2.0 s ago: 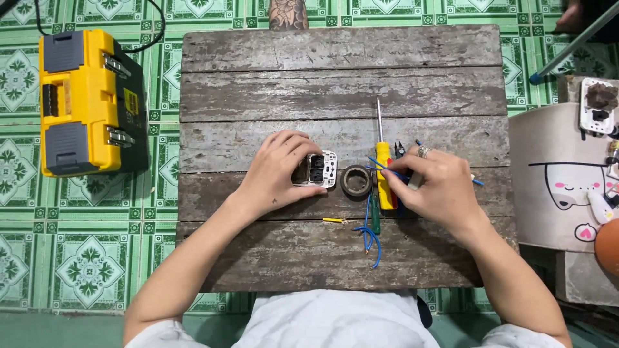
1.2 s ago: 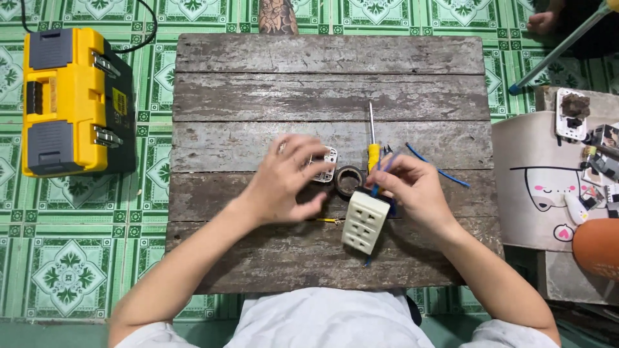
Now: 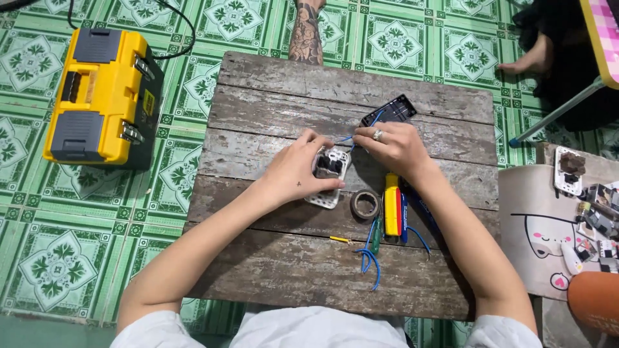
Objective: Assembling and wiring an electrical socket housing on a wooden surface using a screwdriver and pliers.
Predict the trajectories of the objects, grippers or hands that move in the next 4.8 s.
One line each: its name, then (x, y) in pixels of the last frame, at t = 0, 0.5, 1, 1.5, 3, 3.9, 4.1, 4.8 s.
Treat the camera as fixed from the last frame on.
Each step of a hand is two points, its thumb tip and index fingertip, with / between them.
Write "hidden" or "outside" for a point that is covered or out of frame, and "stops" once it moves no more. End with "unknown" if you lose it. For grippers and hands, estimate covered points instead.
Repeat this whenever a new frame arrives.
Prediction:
left hand: (340, 185)/(330, 146) (347, 146)/(353, 131) (333, 148)/(343, 151) (332, 148)/(341, 152) (349, 162)/(347, 161) (357, 159)/(369, 148) (359, 155)/(372, 157) (359, 162)/(369, 162)
right hand: (364, 138)/(358, 139) (368, 140)/(364, 143) (364, 156)/(351, 155) (361, 154)/(349, 158) (365, 161)/(358, 157) (368, 155)/(363, 153) (368, 154)/(362, 151) (370, 152)/(360, 147)

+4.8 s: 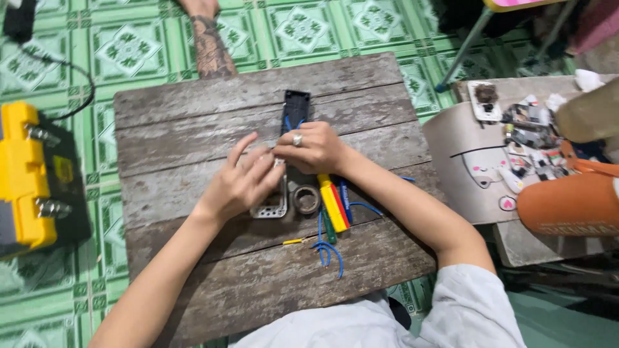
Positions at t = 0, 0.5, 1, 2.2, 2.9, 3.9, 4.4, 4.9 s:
white socket plate with terminals: (272, 194) (272, 194) (272, 194) (272, 194) (272, 194) (264, 174) stops
black and cream socket housing with blue wires: (295, 110) (284, 116) (283, 117) (293, 121) (297, 123) stops
left hand: (273, 166)/(282, 163) (263, 168)/(261, 161) (270, 178)/(261, 169) (249, 150)/(252, 147) (245, 150)/(247, 146) (281, 175)/(272, 172) (272, 165)/(267, 168) (270, 169)/(268, 170)
right hand: (281, 153)/(272, 150) (273, 160)/(268, 165) (274, 158)/(273, 165) (273, 168)/(276, 168) (280, 172)/(282, 171) (283, 162)/(283, 167) stops

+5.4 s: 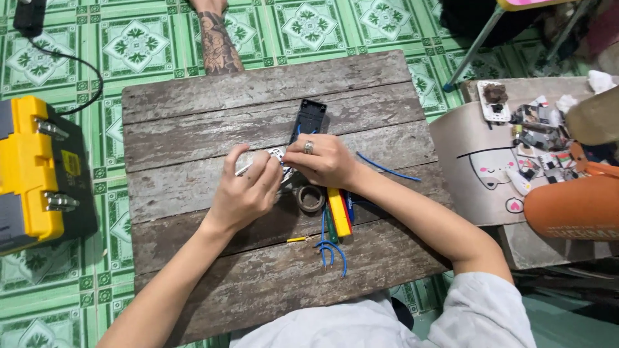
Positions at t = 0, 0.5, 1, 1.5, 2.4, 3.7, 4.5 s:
white socket plate with terminals: (270, 166) (272, 176) (272, 174) (267, 174) (267, 178) (272, 180) (286, 184)
green-handled screwdriver: (331, 225) (331, 225) (331, 225) (331, 225) (331, 225) hidden (348, 177)
left hand: (275, 164)/(277, 165) (272, 162)/(271, 154) (273, 167)/(273, 166) (279, 186)/(271, 164) (277, 183)/(273, 174) (281, 195)/(277, 179) (296, 194)/(292, 183)
right hand: (286, 157)/(284, 157) (287, 158)/(286, 159) (287, 150)/(284, 151) (286, 164)/(280, 172) (356, 156)/(352, 155) (342, 245)/(329, 236) (355, 177)/(363, 158)

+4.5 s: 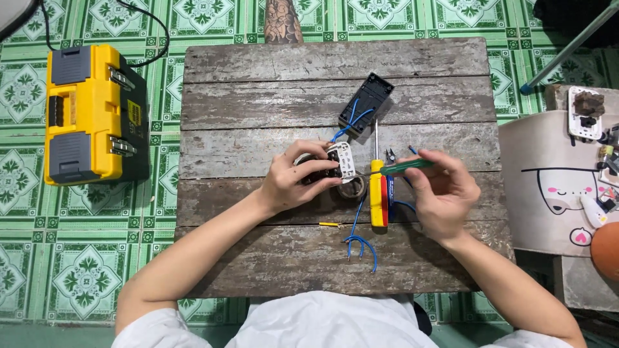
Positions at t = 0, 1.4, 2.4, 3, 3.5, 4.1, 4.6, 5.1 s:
green-handled screwdriver: (399, 167) (387, 170) (387, 170) (383, 165) (378, 162) (379, 167) (379, 172) (384, 175)
right hand: (406, 168)/(420, 149) (395, 173)/(405, 159) (392, 173)/(401, 161) (383, 169)/(390, 151) (397, 161)/(393, 140) (378, 167)/(377, 151) (391, 173)/(378, 171) (373, 180)/(368, 162)

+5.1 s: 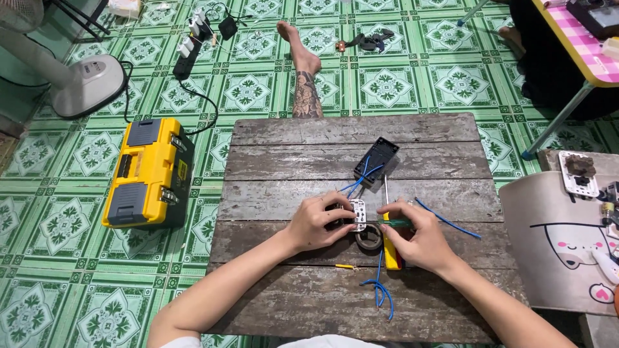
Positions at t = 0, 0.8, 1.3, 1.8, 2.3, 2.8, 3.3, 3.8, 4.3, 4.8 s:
right hand: (383, 228)/(378, 212) (385, 224)/(379, 211) (383, 230)/(377, 216) (384, 228)/(378, 202) (385, 226)/(386, 193) (384, 231)/(385, 189) (383, 228)/(383, 193) stops

